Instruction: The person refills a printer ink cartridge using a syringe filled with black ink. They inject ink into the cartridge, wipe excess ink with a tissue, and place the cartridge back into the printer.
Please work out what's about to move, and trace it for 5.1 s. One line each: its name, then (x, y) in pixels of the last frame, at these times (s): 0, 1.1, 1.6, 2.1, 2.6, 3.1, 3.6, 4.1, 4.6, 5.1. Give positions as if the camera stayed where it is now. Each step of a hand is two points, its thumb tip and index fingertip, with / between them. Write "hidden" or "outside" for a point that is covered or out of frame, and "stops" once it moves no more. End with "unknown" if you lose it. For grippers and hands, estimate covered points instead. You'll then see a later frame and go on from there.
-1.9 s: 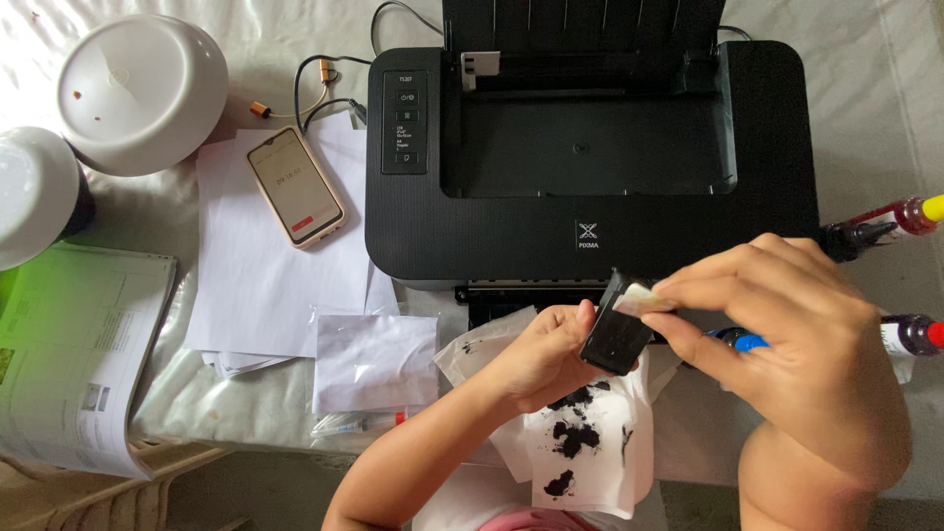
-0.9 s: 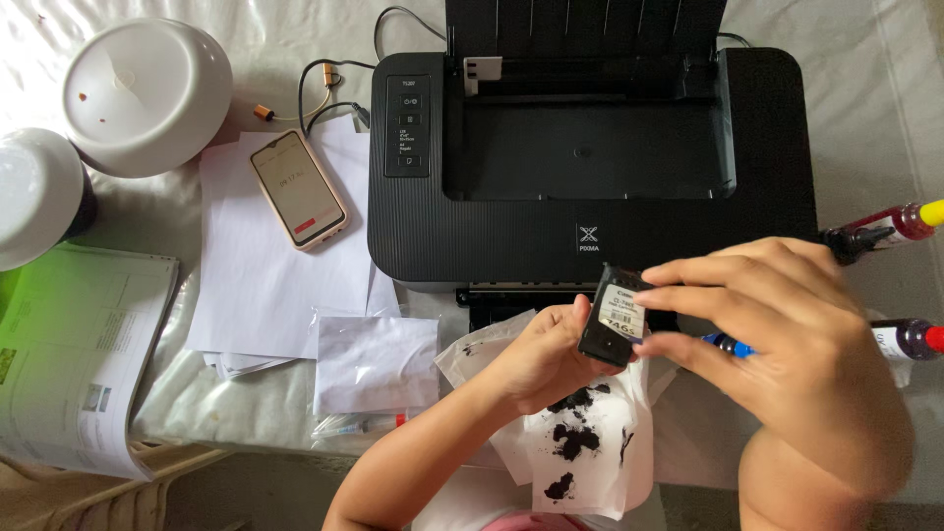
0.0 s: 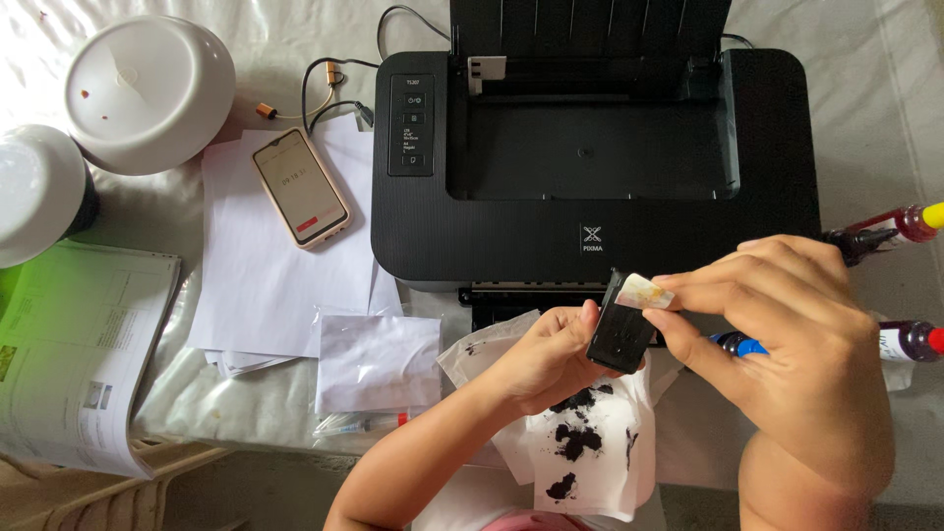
black ink cartridge: (622, 323) (632, 354) (631, 332) (634, 331) (633, 333) (627, 337) (618, 321) (609, 324) (594, 336) (604, 325)
left hand: (583, 305)/(633, 336) (597, 326)/(633, 368) (591, 323)/(622, 347) (595, 324)/(606, 347) (593, 322)/(627, 343) (589, 317)/(631, 349) (578, 305)/(624, 335) (561, 322)/(613, 333) (564, 322)/(600, 326) (579, 320)/(602, 322)
right hand: (653, 311)/(676, 299) (667, 373)/(690, 382) (655, 362)/(672, 334) (649, 317)/(681, 298) (659, 308)/(681, 294) (660, 302)/(680, 279) (641, 320)/(659, 283) (697, 308)/(711, 249) (626, 419)/(642, 398) (581, 396)/(606, 358)

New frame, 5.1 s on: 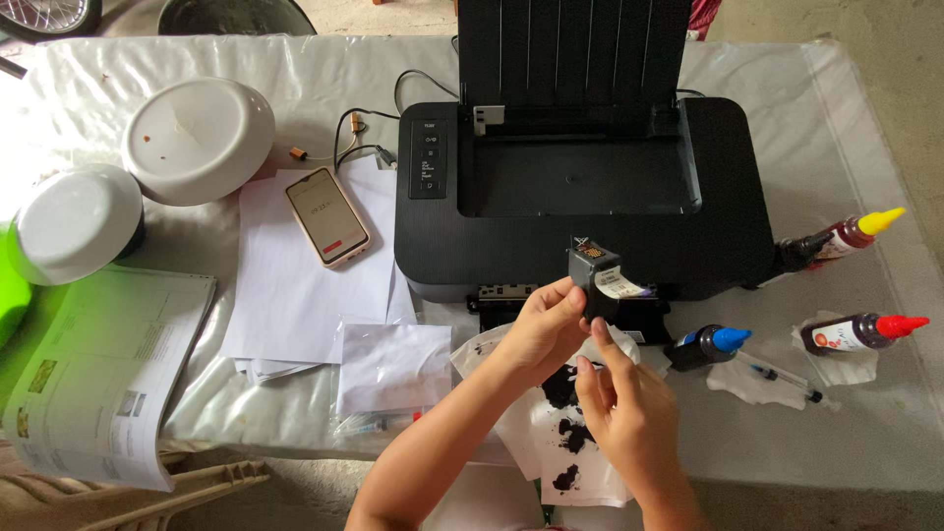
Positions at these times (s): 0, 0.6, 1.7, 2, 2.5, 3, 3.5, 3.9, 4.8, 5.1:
black ink cartridge: (596, 279) (606, 286) (623, 299) (706, 351) (737, 391) (713, 380) stops
ink-stained white tissue: (571, 423) (571, 423) (571, 423) (571, 423) (585, 397) (588, 394) (585, 397) (580, 399) (573, 394) (577, 401)
left hand: (576, 291)/(595, 297) (569, 277)/(593, 304) (597, 317)/(613, 297) (650, 381)/(650, 340) (585, 379)/(565, 318) (576, 358)/(570, 315) (572, 358)/(573, 323) (584, 357)/(574, 328) (566, 346)/(558, 330) (569, 319)/(568, 312)
right hand: (582, 365)/(601, 323) (621, 370)/(624, 341) (599, 370)/(674, 313) (657, 384)/(717, 348) (691, 415)/(746, 415) (679, 409)/(726, 404) (666, 417)/(732, 408) (595, 392)/(624, 366) (582, 356)/(617, 326) (607, 363)/(617, 352)

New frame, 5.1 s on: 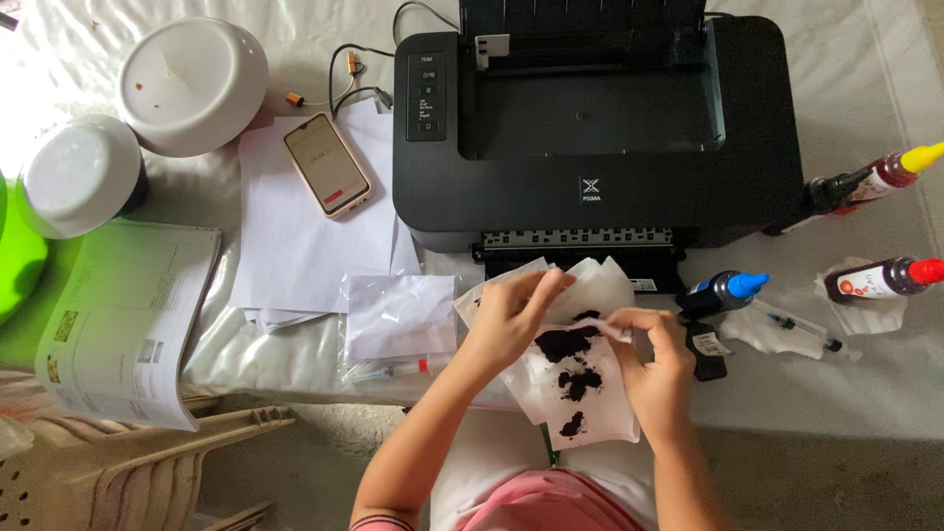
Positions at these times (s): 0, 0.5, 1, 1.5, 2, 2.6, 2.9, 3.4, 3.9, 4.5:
ink-stained white tissue: (578, 369) (598, 391) (598, 377) (599, 377) (593, 396) (611, 410) (596, 384) (590, 382) (590, 377) (753, 432)
white tissue with small ink spots: hidden (577, 313) (578, 312) (578, 311) (579, 309) (575, 318) (526, 364) (513, 369) (572, 299) (578, 351)
left hand: (567, 286)/(567, 279) (569, 305)/(578, 273) (575, 293)/(574, 287) (583, 303)/(589, 291) (582, 316)/(580, 276) (562, 333)/(588, 300) (559, 328)/(587, 306) (557, 310)/(584, 308) (552, 312)/(577, 315) (515, 307)/(518, 280)
right hand: (609, 331)/(619, 320) (618, 337)/(617, 322) (622, 326)/(629, 317) (604, 328)/(618, 306) (614, 353)/(617, 344) (620, 346)/(618, 332) (591, 332)/(596, 311) (595, 327)/(615, 314) (607, 321)/(612, 305) (818, 337)/(798, 342)

